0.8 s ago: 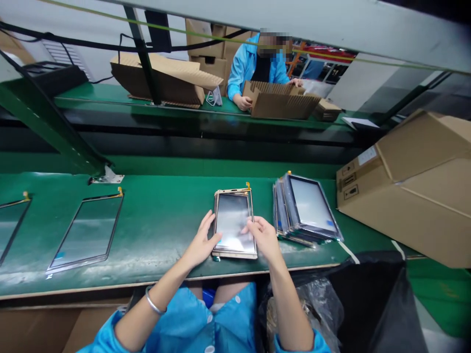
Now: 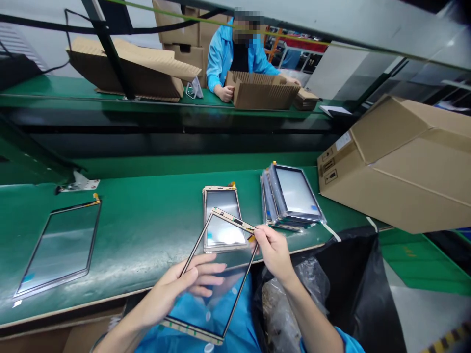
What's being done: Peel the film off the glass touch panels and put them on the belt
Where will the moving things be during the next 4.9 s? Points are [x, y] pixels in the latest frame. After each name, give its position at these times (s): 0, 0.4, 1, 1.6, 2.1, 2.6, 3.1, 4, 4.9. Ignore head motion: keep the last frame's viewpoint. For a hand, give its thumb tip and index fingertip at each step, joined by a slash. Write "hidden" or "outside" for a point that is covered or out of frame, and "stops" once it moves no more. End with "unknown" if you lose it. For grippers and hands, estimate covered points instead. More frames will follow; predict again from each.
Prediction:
glass touch panel: [212, 275] [207, 293] [201, 297] [193, 282] [204, 296] [202, 278] [182, 219] [178, 235] [183, 232]
left hand: [199, 267]/[215, 257] [199, 290]/[214, 278] [192, 280]/[210, 278] [185, 269]/[202, 266] [197, 284]/[212, 279] [194, 259]/[208, 255] [176, 224]/[175, 209] [175, 260]/[179, 236] [177, 247]/[180, 227]
right hand: [255, 230]/[251, 242] [237, 239]/[234, 244] [256, 254]/[251, 263] [286, 227]/[284, 229] [249, 240]/[241, 239] [257, 277]/[252, 285] [304, 287]/[297, 292] [238, 264]/[235, 271] [239, 271]/[237, 270]

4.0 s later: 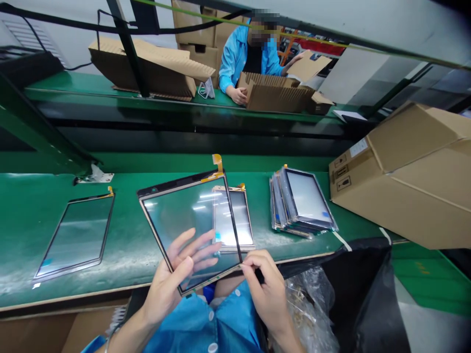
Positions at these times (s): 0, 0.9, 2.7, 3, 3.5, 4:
glass touch panel: [191, 231] [195, 228] outside stops
glass touch panel: [233, 218] [233, 218] [233, 218] [229, 221] [230, 220] [224, 251]
left hand: [189, 255]/[193, 232] [190, 242]/[192, 224] [6, 211]/[18, 203] [217, 221]/[215, 203] [222, 200]/[220, 191] [223, 237]/[227, 226]
right hand: [248, 264]/[245, 270] [248, 271]/[245, 270] [260, 240]/[259, 233] [245, 225]/[246, 217] [246, 225]/[245, 216] [265, 213]/[249, 219]

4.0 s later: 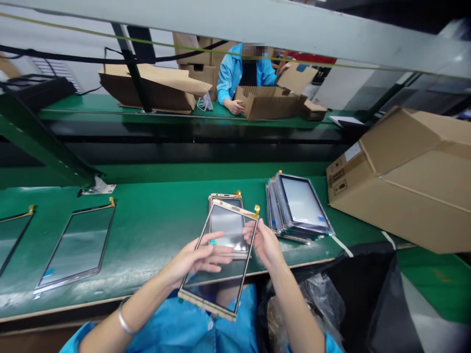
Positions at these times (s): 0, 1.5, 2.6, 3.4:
glass touch panel: [219, 259] [184, 286] [190, 228] [224, 232]
left hand: [217, 244]/[223, 234] [186, 267]/[200, 262] [181, 225]/[186, 214] [213, 234]/[218, 221]
right hand: [259, 219]/[245, 227] [333, 252]/[339, 254] [299, 308]/[299, 311] [261, 270]/[257, 277]

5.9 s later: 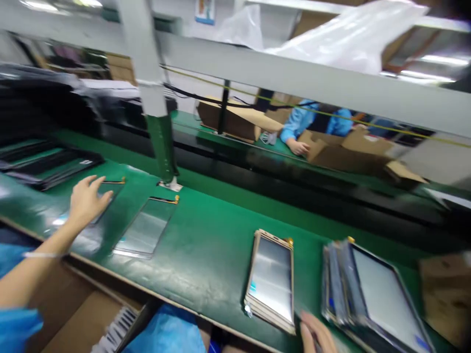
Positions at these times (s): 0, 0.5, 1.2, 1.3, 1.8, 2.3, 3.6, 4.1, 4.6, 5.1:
glass touch panel: [87, 208] [160, 226] [160, 226] [160, 226] [160, 226] [160, 226] [160, 226] [160, 226] [160, 226] hidden
glass touch panel: [271, 277] [273, 270] [272, 267] [277, 263] [261, 328] [246, 326] [240, 338] [247, 350] [251, 343] [250, 268]
left hand: [129, 187]/[129, 181] [269, 284]/[265, 257] [277, 218]/[276, 216] [283, 220]/[281, 217] [280, 320]/[271, 308] [267, 315]/[258, 299] [257, 309]/[256, 309] [264, 336]/[266, 337] [267, 316]/[267, 315] [246, 260]/[246, 240]
right hand: [298, 315]/[296, 304] [294, 292]/[294, 277] [298, 271]/[299, 262] [304, 271]/[300, 264] [341, 300]/[304, 312] [309, 305]/[303, 322] outside [306, 317]/[296, 310] [314, 346]/[306, 352] outside

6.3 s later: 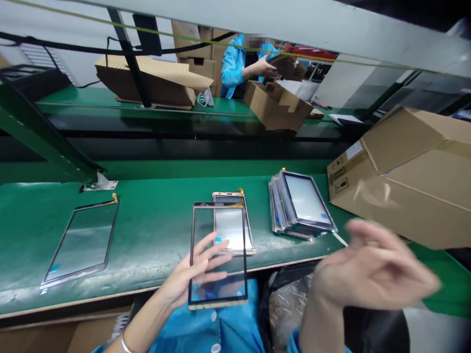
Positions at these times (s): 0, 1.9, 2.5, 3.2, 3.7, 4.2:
glass touch panel: [219, 255] outside outside stops
glass touch panel: [233, 223] [233, 223] [230, 225] [232, 222] [217, 264] [206, 293]
left hand: [204, 254]/[215, 235] outside [220, 223]/[221, 215] [235, 213]/[232, 208] [218, 259]/[226, 249] [211, 288]/[222, 278]
right hand: [345, 237]/[351, 244] [260, 248]/[259, 243] [245, 230]/[246, 219] [246, 230]/[246, 220] [251, 218]/[246, 232] [239, 239]/[233, 240]

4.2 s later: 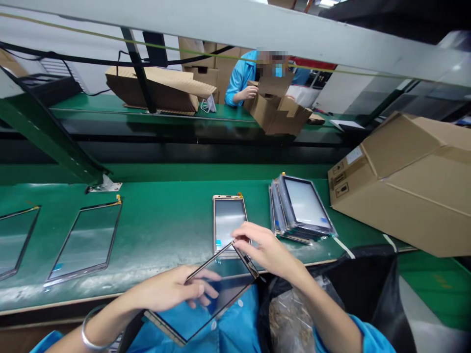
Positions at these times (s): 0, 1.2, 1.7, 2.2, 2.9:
glass touch panel: [205, 292] [201, 296] [206, 255] [198, 219] [200, 231]
left hand: [210, 288]/[221, 279] [208, 289]/[220, 285] [206, 243]/[213, 238] [190, 219]/[192, 207] [191, 236]/[198, 218]
right hand: [239, 240]/[233, 242] [251, 247]/[244, 242] [272, 303]/[273, 314] [299, 293]/[294, 293] [241, 264]/[237, 272]

